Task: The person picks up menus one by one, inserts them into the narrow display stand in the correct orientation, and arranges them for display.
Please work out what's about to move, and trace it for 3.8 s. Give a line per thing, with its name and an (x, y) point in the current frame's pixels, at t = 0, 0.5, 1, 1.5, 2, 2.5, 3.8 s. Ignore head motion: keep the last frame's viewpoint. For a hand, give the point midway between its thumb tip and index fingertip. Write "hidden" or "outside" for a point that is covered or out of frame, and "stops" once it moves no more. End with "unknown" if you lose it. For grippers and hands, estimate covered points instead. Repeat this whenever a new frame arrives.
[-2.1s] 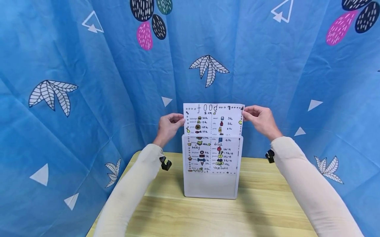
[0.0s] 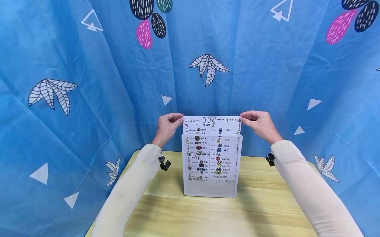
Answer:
hand-drawn food menu sheet: (211, 151) (212, 153) (211, 155) (212, 157) (212, 158) (212, 159) (212, 165)
left hand: (181, 117) (181, 120) (182, 122) (182, 124) (183, 125) (183, 127) (184, 134)
right hand: (238, 118) (238, 121) (238, 123) (238, 125) (238, 126) (238, 128) (237, 135)

